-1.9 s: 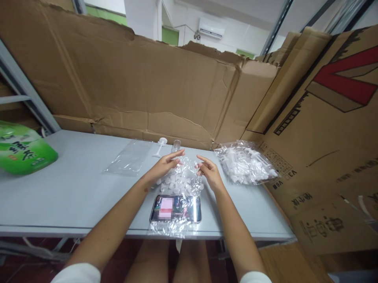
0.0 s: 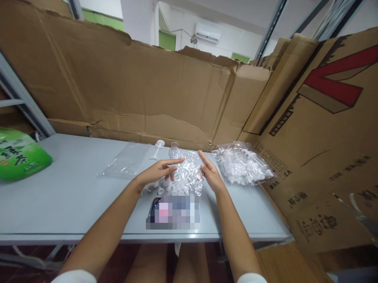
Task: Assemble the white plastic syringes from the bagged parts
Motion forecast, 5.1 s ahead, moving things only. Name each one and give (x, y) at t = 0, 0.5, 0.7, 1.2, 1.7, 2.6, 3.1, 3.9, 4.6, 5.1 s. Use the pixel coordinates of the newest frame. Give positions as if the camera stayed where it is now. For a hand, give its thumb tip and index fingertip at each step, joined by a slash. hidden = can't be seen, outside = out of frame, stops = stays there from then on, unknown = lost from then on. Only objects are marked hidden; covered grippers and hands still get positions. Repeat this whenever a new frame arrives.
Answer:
clear plastic bag: (187, 173) (183, 162) (190, 162) (183, 159) (172, 144) (131, 158) (130, 158) (125, 159) stops
clear syringe barrel: hidden hidden hidden hidden (162, 177) (162, 177) (162, 177) (166, 172) (185, 168) (185, 167)
white syringe plunger: hidden hidden hidden hidden (145, 187) (145, 187) (145, 187) (167, 166) (186, 147) (191, 147)
left hand: (177, 168)/(183, 157) (174, 164)/(175, 146) (176, 167)/(177, 147) (175, 165)/(177, 147) (165, 158)/(168, 143) (116, 159)/(116, 153) (116, 159)/(114, 153) (161, 177)/(164, 167) (178, 168)/(191, 161) (188, 170)/(187, 157)
right hand: (202, 164)/(202, 151) (196, 171)/(195, 153) (200, 169)/(202, 150) (196, 173)/(196, 154) (199, 170)/(200, 151) (196, 169)/(197, 153) (196, 169)/(197, 154) (198, 167)/(196, 163) (191, 178)/(185, 167) (183, 182)/(181, 167)

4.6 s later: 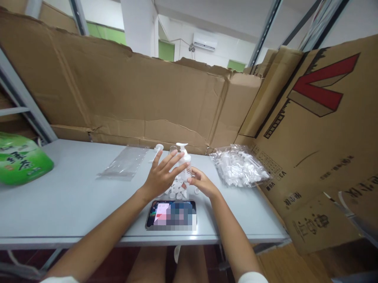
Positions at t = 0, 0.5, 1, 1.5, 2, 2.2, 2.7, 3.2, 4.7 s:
clear syringe barrel: (182, 170) (182, 169) (159, 168) (158, 172) (159, 173) (159, 173) (176, 176) (183, 174) (181, 168)
white syringe plunger: (183, 150) (188, 150) (169, 160) (166, 165) (167, 165) (168, 166) (189, 170) (195, 168) (167, 157)
clear plastic bag with white parts: hidden (229, 163) (226, 161) (221, 160) (217, 160) (220, 160) (223, 165) stops
left hand: (175, 170)/(188, 163) (185, 173)/(184, 160) (162, 173)/(158, 161) (159, 177)/(157, 164) (161, 178)/(159, 165) (161, 177)/(159, 164) (174, 181)/(178, 170) (185, 180)/(185, 168) (165, 153)/(167, 151)
right hand: (189, 179)/(183, 170) (181, 184)/(179, 169) (219, 168)/(227, 159) (221, 169)/(224, 160) (218, 168)/(220, 159) (221, 170)/(222, 161) (196, 166)/(193, 161) (193, 168)/(195, 171) (185, 177)/(183, 169)

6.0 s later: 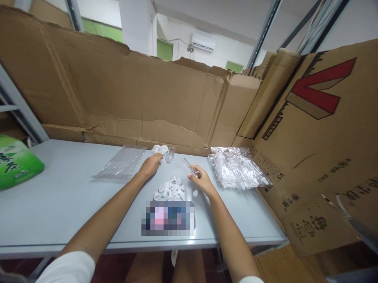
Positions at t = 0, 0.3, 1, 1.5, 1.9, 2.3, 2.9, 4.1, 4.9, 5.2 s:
clear syringe barrel: (190, 167) (191, 167) (200, 165) (197, 165) (197, 166) (195, 168) (194, 169) (192, 169) (186, 176) (192, 169)
small white nozzle tip: hidden hidden (186, 170) (184, 171) (185, 172) (184, 176) (180, 172) (178, 170) (172, 170) (175, 169)
left hand: (158, 162)/(164, 161) (158, 164)/(164, 159) (188, 173)/(187, 169) (186, 174)/(182, 182) (186, 176)/(185, 170) (188, 179)/(182, 180) (178, 169)/(183, 178) (178, 167)/(175, 175) (173, 163)/(171, 173) (176, 167)/(177, 172)
right hand: (189, 176)/(189, 167) (189, 175)/(189, 167) (195, 168)/(193, 168) (194, 169)/(193, 168) (191, 170)/(191, 170) (189, 170)/(191, 171) (190, 175)/(191, 165) (187, 175)/(190, 163) (180, 183)/(182, 168) (186, 176)/(189, 163)

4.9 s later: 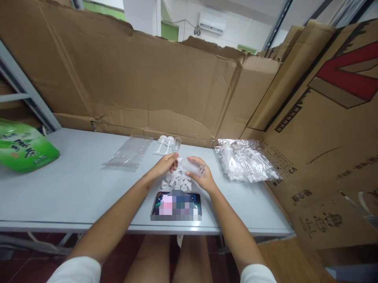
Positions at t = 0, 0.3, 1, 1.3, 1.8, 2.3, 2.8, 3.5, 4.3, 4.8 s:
clear syringe barrel: (194, 167) (200, 161) (205, 156) (192, 151) (185, 146) (184, 146) (184, 145) (184, 145) (184, 145) hidden
small white nozzle tip: (179, 160) (183, 160) (169, 166) (167, 168) (169, 167) (169, 167) (169, 166) (175, 167) hidden hidden
clear plastic bag with white parts: (228, 160) (228, 160) (228, 160) (228, 160) (228, 160) (228, 160) (228, 160) (228, 160) (223, 154) (187, 151)
clear syringe with white plunger: hidden hidden hidden hidden hidden hidden hidden hidden (223, 155) (187, 155)
small round white cap: (202, 184) (202, 184) (202, 184) (202, 184) (202, 184) (202, 184) (202, 184) (195, 175) (192, 175) hidden
left hand: (180, 154)/(178, 163) (184, 158)/(184, 162) (169, 168)/(168, 166) (168, 171)/(167, 169) (168, 170)/(170, 169) (167, 169)/(171, 167) (167, 167)/(170, 166) (173, 168)/(176, 168) (173, 170)/(177, 168) (175, 152)/(169, 137)
right hand: (187, 174)/(190, 159) (194, 167)/(197, 154) (200, 157)/(202, 157) (188, 151)/(191, 155) (183, 142)/(187, 147) (184, 142)/(189, 144) (196, 171)/(197, 166) (196, 176)/(193, 175) (226, 163)/(229, 154) (198, 168)/(196, 157)

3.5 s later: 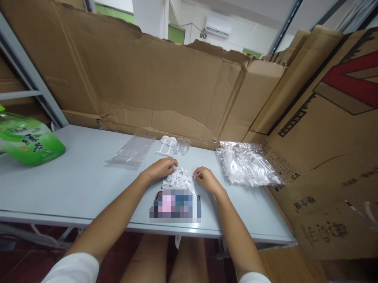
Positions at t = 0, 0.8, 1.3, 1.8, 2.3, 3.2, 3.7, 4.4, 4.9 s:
clear plastic bag with white parts: (229, 162) (225, 156) (188, 152) (197, 149) (204, 149) (204, 153) stops
clear syringe with white plunger: hidden (224, 157) (188, 156) (197, 152) (205, 153) (203, 157) (206, 156) (197, 160) (199, 158)
left hand: (174, 169)/(177, 168) (174, 170)/(178, 169) (176, 153)/(172, 137) (174, 151)/(175, 145) (185, 162)/(187, 148) (184, 161)/(183, 161) (169, 148)/(169, 151) (169, 147)/(167, 149) (174, 149)/(175, 148)
right hand: (197, 177)/(193, 176) (227, 165)/(230, 156) (199, 170)/(198, 158) (206, 161)/(223, 148) (227, 157)/(220, 157) (209, 160)/(211, 158) (221, 157)/(221, 157) (214, 159)/(215, 158) (214, 159)/(215, 158)

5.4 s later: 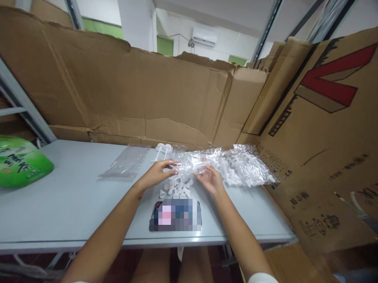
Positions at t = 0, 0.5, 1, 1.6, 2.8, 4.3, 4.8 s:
clear plastic bag with white parts: (198, 162) (197, 161) (205, 159) (211, 156) (210, 152) (203, 155) (205, 159)
clear syringe with white plunger: (194, 167) (191, 159) (193, 156) (174, 153) (166, 165) (176, 173) (176, 173)
left hand: (178, 171)/(181, 165) (174, 159)/(177, 155) (166, 152)/(168, 146) (144, 155)/(144, 150) (143, 168)/(142, 167) (170, 162)/(173, 158) (176, 159)/(181, 158)
right hand: (205, 166)/(207, 164) (206, 164)/(204, 163) (216, 160)/(209, 163) (223, 160)/(219, 158) (230, 160)/(228, 157) (223, 158)/(219, 154) (219, 159)/(214, 153)

